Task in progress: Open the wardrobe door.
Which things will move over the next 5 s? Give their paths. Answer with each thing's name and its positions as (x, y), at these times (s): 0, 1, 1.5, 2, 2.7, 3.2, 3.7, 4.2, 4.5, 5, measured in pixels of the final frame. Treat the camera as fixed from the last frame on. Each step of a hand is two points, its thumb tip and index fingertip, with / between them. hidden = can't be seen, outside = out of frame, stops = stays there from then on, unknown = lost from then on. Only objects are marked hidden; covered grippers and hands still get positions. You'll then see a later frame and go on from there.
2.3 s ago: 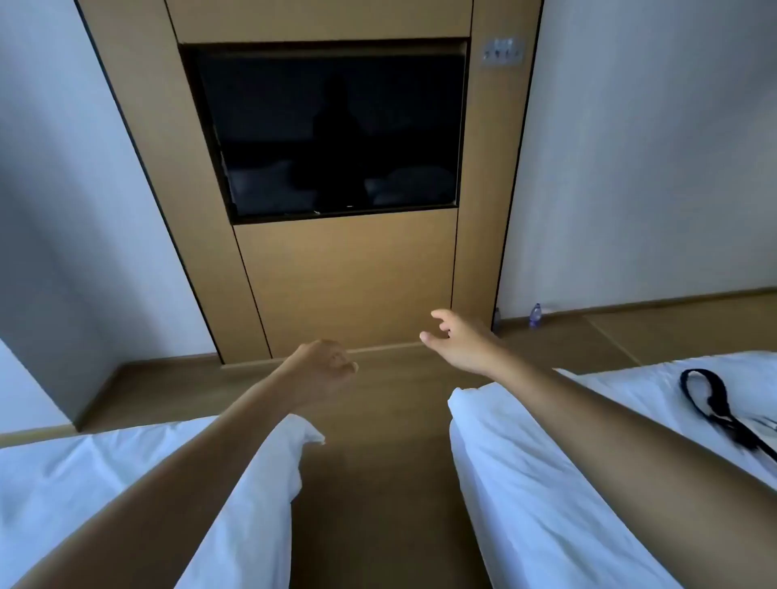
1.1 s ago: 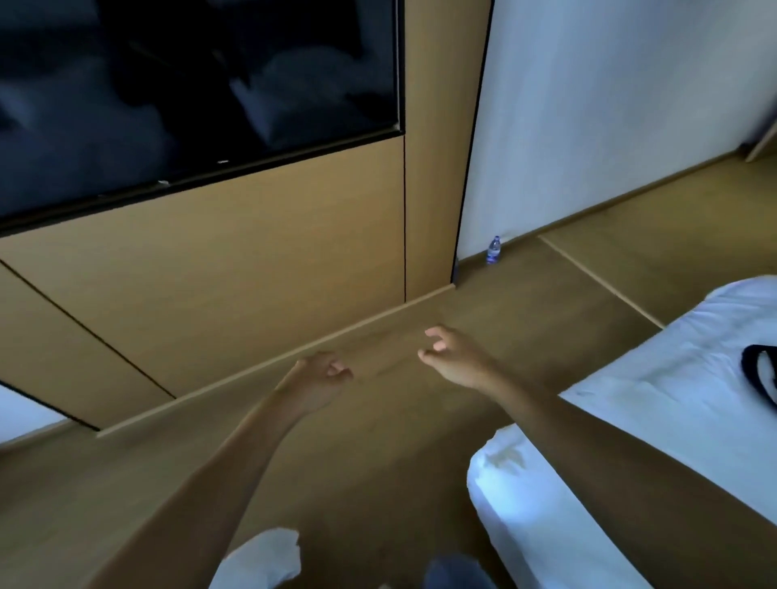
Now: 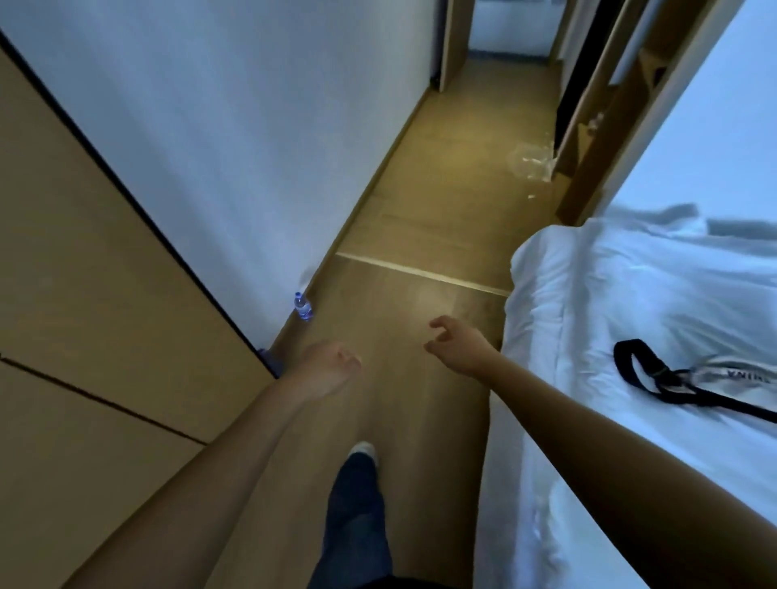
full-length mirror door: (635, 43) (635, 43) (635, 43) (635, 43) (635, 43) (635, 43) (635, 43) (635, 43) outside outside
left hand: (359, 357)/(356, 366) (411, 117)/(407, 124) (454, 77)/(451, 85) (477, 37)/(475, 43) (526, 2)/(525, 8) (563, 4)/(563, 12) outside outside outside outside
right hand: (423, 341)/(430, 324) (450, 118)/(456, 121) (483, 82)/(489, 87) (500, 40)/(505, 45) (541, 9)/(548, 12) (579, 6)/(586, 10) outside outside outside outside

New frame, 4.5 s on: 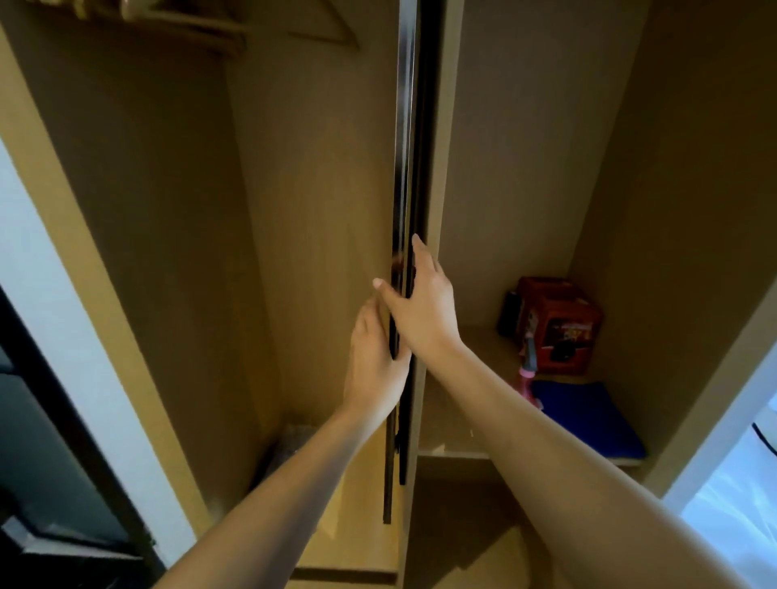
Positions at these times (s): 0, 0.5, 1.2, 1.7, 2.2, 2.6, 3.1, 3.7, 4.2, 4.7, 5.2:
full-length mirror door: (403, 231) (400, 217) (406, 238) (408, 251) (406, 266) (409, 274) (416, 279) (430, 282) (440, 270) (410, 238) (412, 230)
left hand: (418, 329)/(384, 293) (407, 322)/(409, 305) (417, 347)/(394, 298) (417, 410)/(393, 356) (418, 445)/(394, 387) (437, 471)/(407, 413) (454, 480)/(420, 423) (484, 504)/(479, 427) (521, 469)/(525, 387) (524, 414)/(543, 350) (530, 394)/(540, 336)
right hand: (382, 277)/(418, 231) (385, 269)/(413, 212) (393, 289)/(417, 226) (395, 310)/(425, 244) (395, 333)/(426, 262) (404, 354)/(439, 268) (424, 371)/(455, 275) (491, 360)/(511, 282) (541, 336)/(559, 272) (550, 300)/(558, 265) (544, 292)/(547, 261)

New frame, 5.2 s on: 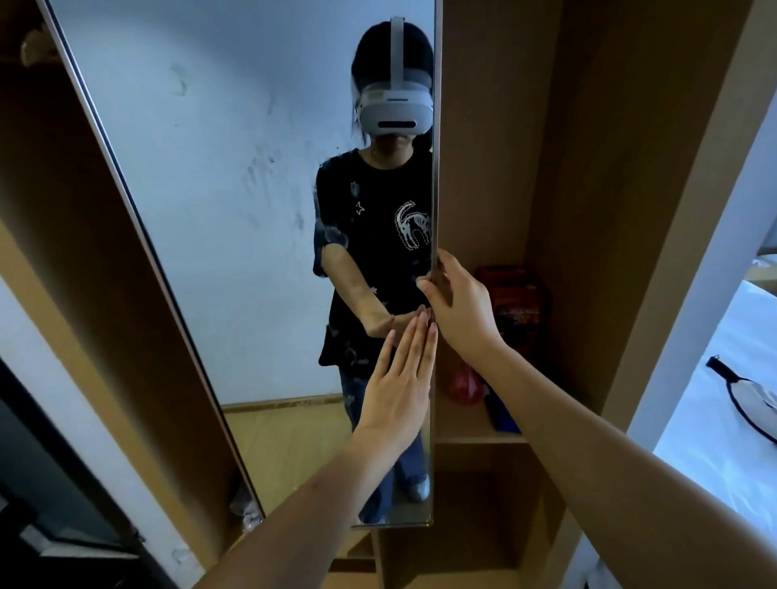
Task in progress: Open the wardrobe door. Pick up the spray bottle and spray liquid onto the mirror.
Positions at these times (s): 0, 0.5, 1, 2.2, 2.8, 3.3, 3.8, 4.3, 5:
full-length mirror door: (303, 231) (312, 245) (325, 245) (341, 221) (339, 222) (314, 285) stops
left hand: (429, 376)/(423, 321) (246, 339)/(223, 280) (217, 354)/(189, 283) (249, 315)/(232, 254) (251, 313)/(232, 254) (308, 348)/(291, 297) (439, 420)/(423, 372) (498, 397)/(475, 369) (466, 384)/(459, 380)
right hand: (424, 279)/(430, 251) (414, 288)/(423, 229) (389, 294)/(412, 243) (385, 276)/(410, 228) (379, 282)/(409, 229) (392, 319)/(427, 280) (481, 383)/(512, 360) (511, 355)/(524, 334) (477, 362)/(485, 341)

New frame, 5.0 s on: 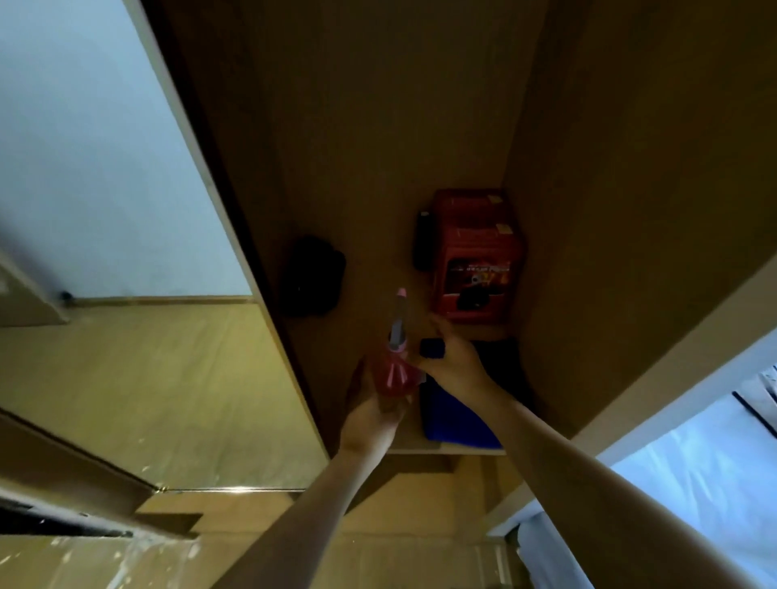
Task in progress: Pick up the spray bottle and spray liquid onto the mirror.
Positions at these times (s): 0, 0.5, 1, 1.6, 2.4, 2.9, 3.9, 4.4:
pink spray bottle: (396, 362) (399, 361) (404, 374) (422, 493) (206, 552) outside outside outside
left hand: (386, 384)/(382, 370) (407, 382)/(382, 349) (412, 392)/(396, 364) (450, 563)/(426, 519) outside outside unknown
right hand: (403, 357)/(423, 318) (379, 345)/(398, 303) (380, 360)/(406, 312) (411, 525)/(435, 435) outside/(119, 492) outside unknown

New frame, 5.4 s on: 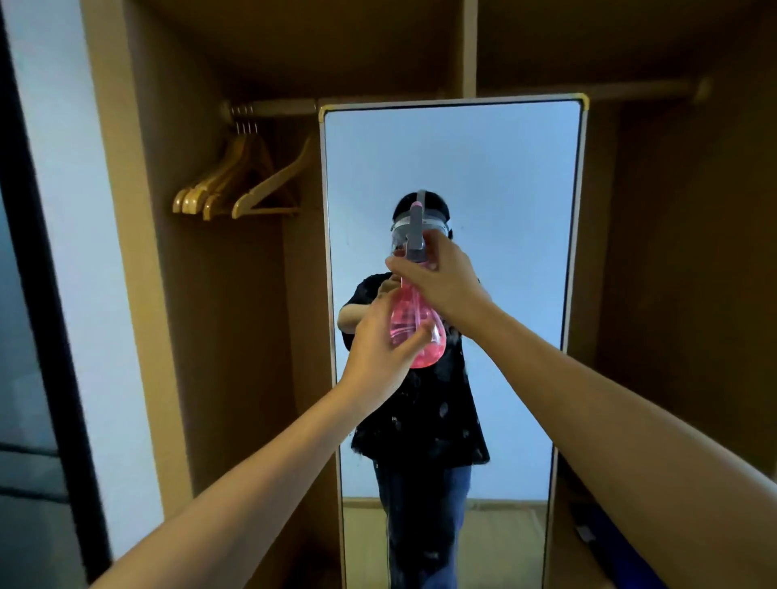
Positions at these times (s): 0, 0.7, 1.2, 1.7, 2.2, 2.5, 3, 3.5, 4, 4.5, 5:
pink spray bottle: (416, 306) (447, 318) (513, 318) (520, 321) (543, 327) (567, 329) (561, 340) (553, 416) (542, 442) (529, 440) (465, 426)
left hand: (436, 318)/(426, 289) (464, 330)/(456, 300) (530, 331)/(515, 299) (543, 334)/(524, 303) (567, 341)/(547, 310) (597, 342)/(566, 306) (588, 354)/(557, 321) (577, 436)/(554, 397) (568, 462)/(540, 423) (556, 460)/(529, 423) (483, 443)/(470, 404)
right hand: (389, 258)/(405, 254) (420, 269)/(436, 258) (485, 265)/(497, 250) (493, 267)/(501, 257) (517, 269)/(528, 257) (540, 268)/(551, 257) (537, 281)/(547, 272) (523, 358)/(537, 346) (515, 385)/(529, 384) (500, 384)/(511, 366) (442, 373)/(455, 364)

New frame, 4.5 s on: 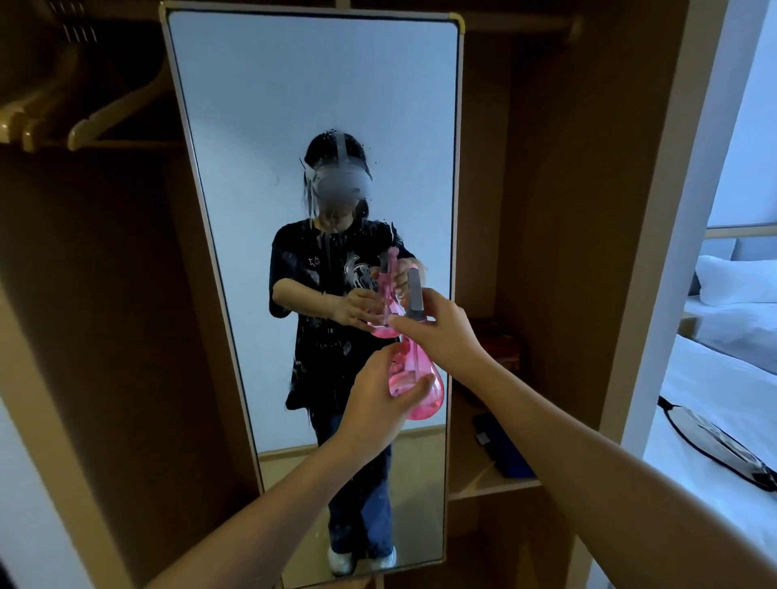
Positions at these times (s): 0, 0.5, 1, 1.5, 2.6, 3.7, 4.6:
pink spray bottle: (415, 362) (354, 356) (329, 360) (288, 359) (326, 372) (259, 451) (319, 425)
left hand: (436, 375)/(417, 347) (373, 369)/(359, 336) (349, 371)/(334, 339) (308, 368)/(295, 338) (346, 384)/(335, 351) (276, 465)/(271, 433) (335, 442)/(327, 412)
right hand: (388, 315)/(400, 298) (330, 309)/(342, 299) (301, 315)/(313, 302) (253, 313)/(269, 300) (299, 324)/(313, 312) (226, 409)/(245, 391) (289, 381)/(308, 368)

